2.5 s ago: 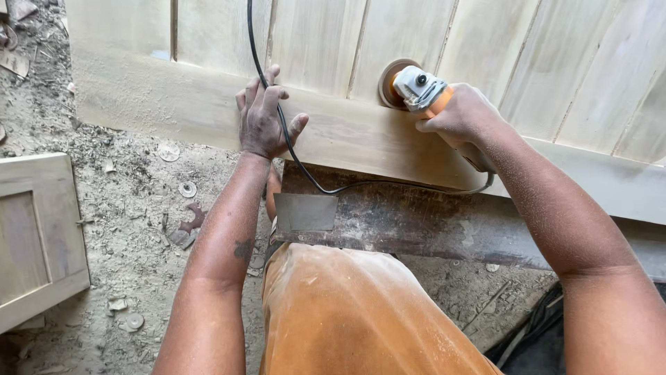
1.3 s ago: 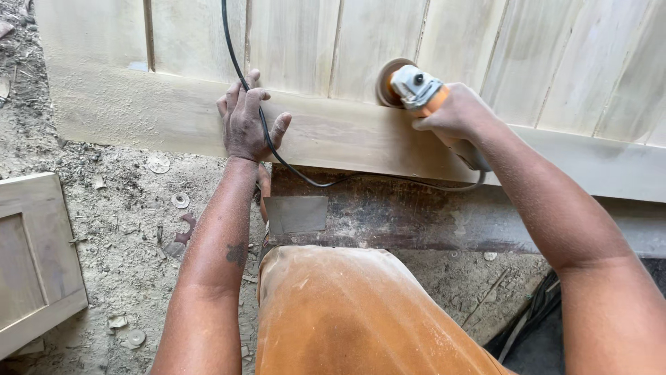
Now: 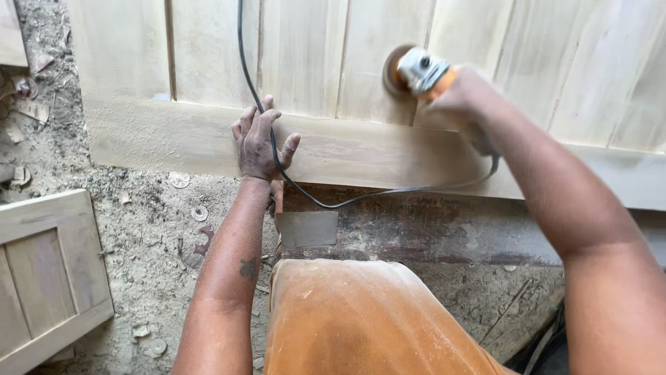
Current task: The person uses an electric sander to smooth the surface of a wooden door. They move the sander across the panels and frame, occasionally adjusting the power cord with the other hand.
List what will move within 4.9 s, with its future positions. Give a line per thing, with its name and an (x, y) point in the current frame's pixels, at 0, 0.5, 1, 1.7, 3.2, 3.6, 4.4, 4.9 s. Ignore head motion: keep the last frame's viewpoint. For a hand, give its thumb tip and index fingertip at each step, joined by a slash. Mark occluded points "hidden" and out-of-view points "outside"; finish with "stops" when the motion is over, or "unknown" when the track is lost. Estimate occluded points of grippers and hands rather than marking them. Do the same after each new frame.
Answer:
orange and grey electric sander: (442, 87) (493, 32) outside outside (312, 107) (311, 61) (234, 39) (222, 103)
black power cord: (302, 194) (306, 176) (299, 176) (293, 172) outside outside outside outside
left hand: (300, 133)/(279, 117) (306, 133)/(281, 112) (285, 130)/(271, 111) (293, 131)/(274, 111) outside outside outside outside
right hand: (426, 109)/(433, 92) (474, 44)/(478, 17) (480, 1)/outside (451, 11)/outside (291, 95)/(303, 76) (282, 70)/(303, 50) (215, 53)/(244, 44) (193, 107)/(227, 99)

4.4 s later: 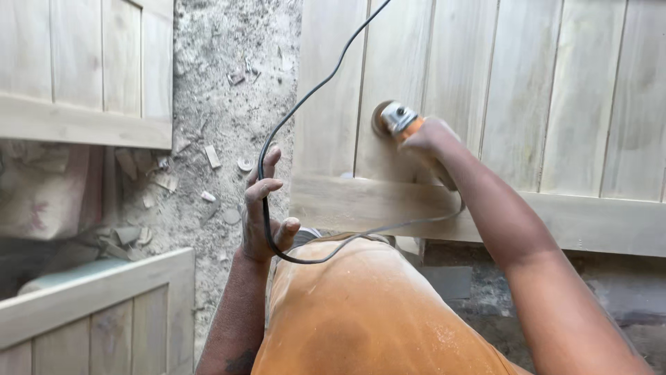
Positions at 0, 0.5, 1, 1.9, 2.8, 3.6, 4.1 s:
orange and grey electric sander: (414, 135) (393, 179) (406, 106) (434, 80) (470, 23) (530, 14) (576, 22)
black power cord: (281, 255) (173, 178) (128, 64) outside outside outside outside
left hand: (296, 221)/(277, 182) (213, 150)/(175, 110) (180, 44)/outside outside outside outside outside
right hand: (402, 146)/(417, 138) (374, 183)/(392, 176) (387, 103)/(407, 108) (428, 57)/(436, 81) outside/(483, 23) outside/(534, 22) (589, 3)/(571, 33)

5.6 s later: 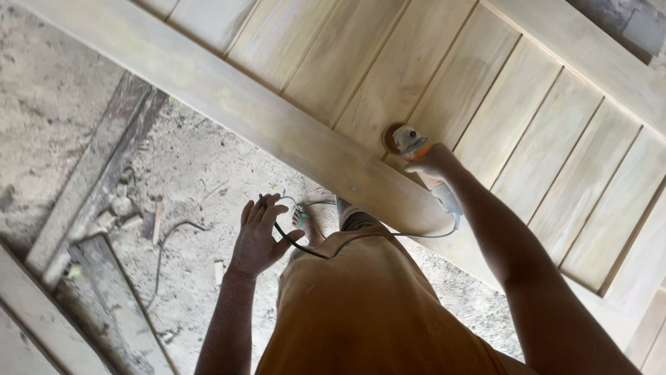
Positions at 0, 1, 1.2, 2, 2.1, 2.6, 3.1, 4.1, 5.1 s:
orange and grey electric sander: (423, 161) (518, 89) (470, 142) (405, 112) (387, 124) (393, 152) (463, 66) (390, 116) (422, 2)
black power cord: (297, 246) (332, 194) (325, 188) (269, 191) (264, 190) (258, 184) (303, 174) (223, 167) (211, 116)
left hand: (302, 233)/(284, 208) (326, 190)/(313, 184) (318, 184)/(306, 173) (267, 186)/(253, 166) (260, 186)/(249, 166) (255, 182)/(243, 161) (293, 171)/(284, 169) (211, 153)/(203, 136) (208, 99)/(206, 89)
right hand: (410, 170)/(418, 161) (488, 90)/(498, 93) (451, 145)/(462, 145) (388, 116)/(401, 111) (370, 132)/(385, 126) (378, 160)/(390, 155) (445, 71)/(456, 67) (373, 125)/(384, 116) (399, 3)/(413, 2)

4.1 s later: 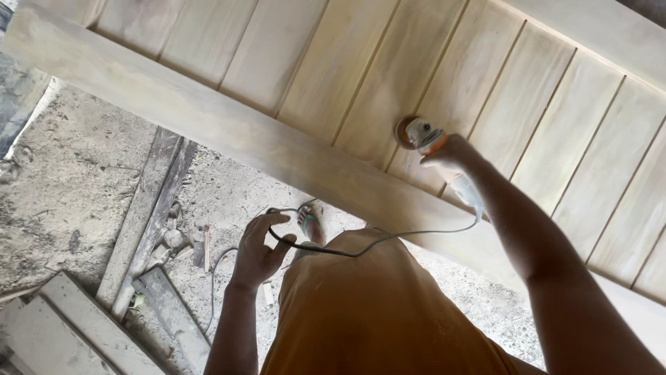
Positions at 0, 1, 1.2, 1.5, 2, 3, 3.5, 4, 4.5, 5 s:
orange and grey electric sander: (439, 154) (463, 41) (454, 31) (407, 95) (416, 106) (401, 142) (392, 169) (386, 170) (364, 107) (352, 143)
black power cord: (305, 247) (294, 207) (283, 201) (271, 210) (260, 211) (241, 213) (227, 224) (236, 216) (243, 206) (235, 212)
left hand: (293, 235)/(283, 220) (289, 191)/(282, 179) (282, 187)/(271, 165) (269, 194)/(260, 167) (261, 197)/(252, 174) (241, 199)/(231, 169) (225, 210)/(216, 181) (239, 204)/(231, 175) (242, 193)/(235, 166) (237, 200)/(225, 176)
right hand: (424, 165)/(432, 154) (440, 47)/(452, 41) (435, 35)/(453, 30) (391, 107)/(401, 98) (401, 116)/(412, 108) (386, 152)/(398, 145) (376, 175)/(390, 168) (370, 176)/(385, 169) (349, 118)/(360, 108) (335, 153)/(350, 144)

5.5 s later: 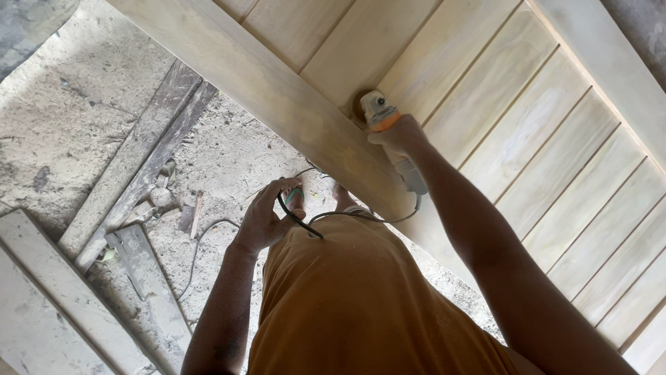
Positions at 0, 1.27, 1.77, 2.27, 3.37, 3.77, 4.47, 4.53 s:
orange and grey electric sander: (389, 132) hidden (424, 118) (459, 79) (471, 156) (469, 102) (523, 114) (502, 129)
black power cord: (300, 223) (366, 200) (332, 206) (334, 209) (360, 212) (364, 205) (365, 196) (357, 195)
left hand: (308, 211)/(295, 182) (368, 194)/(355, 181) (335, 193)/(329, 167) (330, 199)/(321, 176) (352, 200)/(345, 189) (357, 196)/(349, 177) (359, 186)/(345, 170) (349, 183)/(336, 166)

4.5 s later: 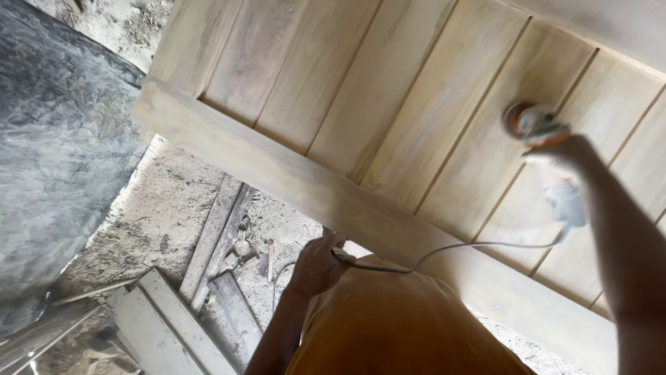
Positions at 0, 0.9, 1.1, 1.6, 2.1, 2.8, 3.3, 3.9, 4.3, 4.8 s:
orange and grey electric sander: (549, 154) (350, 140) (375, 103) (455, 33) (358, 165) (349, 299) (397, 239) (420, 239) stops
black power cord: (364, 268) (128, 251) (220, 226) (290, 223) (275, 228) (249, 282) (377, 273) (395, 273) (403, 286) (414, 303)
left hand: (355, 258)/(342, 241) (125, 232)/(98, 225) (211, 212)/(198, 198) (269, 229)/(267, 232) (269, 228)/(273, 198) (297, 303)/(317, 299) (366, 266)/(367, 252) (382, 256)/(387, 235) (388, 256)/(389, 231) (378, 255)/(388, 233)
right hand: (525, 164)/(538, 158) (336, 148)/(353, 136) (359, 118)/(378, 104) (400, 75)/(416, 67) (346, 164)/(358, 155) (349, 303)/(362, 273) (435, 283)/(477, 284) (440, 284)/(482, 283) (443, 281)/(485, 279) (438, 281)/(476, 281)

